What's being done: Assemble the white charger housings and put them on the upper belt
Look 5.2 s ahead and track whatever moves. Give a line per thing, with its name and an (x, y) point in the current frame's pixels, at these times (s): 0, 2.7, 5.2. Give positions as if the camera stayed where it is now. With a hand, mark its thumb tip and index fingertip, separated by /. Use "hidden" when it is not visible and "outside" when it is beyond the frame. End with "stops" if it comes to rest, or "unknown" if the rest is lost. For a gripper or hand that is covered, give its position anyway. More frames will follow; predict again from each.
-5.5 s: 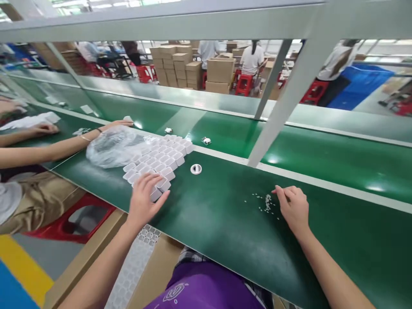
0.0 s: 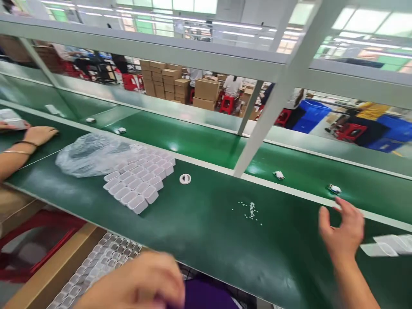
bunch of white charger housings: hidden (128, 200) (202, 185)
left hand: (162, 250)/(169, 235) (143, 201)/(133, 192) (204, 183)/(201, 178)
right hand: (319, 208)/(331, 193) (331, 239)/(329, 228) (257, 200)/(261, 188)

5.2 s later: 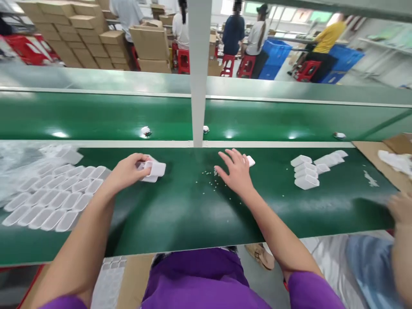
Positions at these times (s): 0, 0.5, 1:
white charger housing: (249, 160) (256, 152) (299, 166)
right hand: (216, 165)/(219, 152) (251, 156)/(248, 149) (293, 168)/(292, 166)

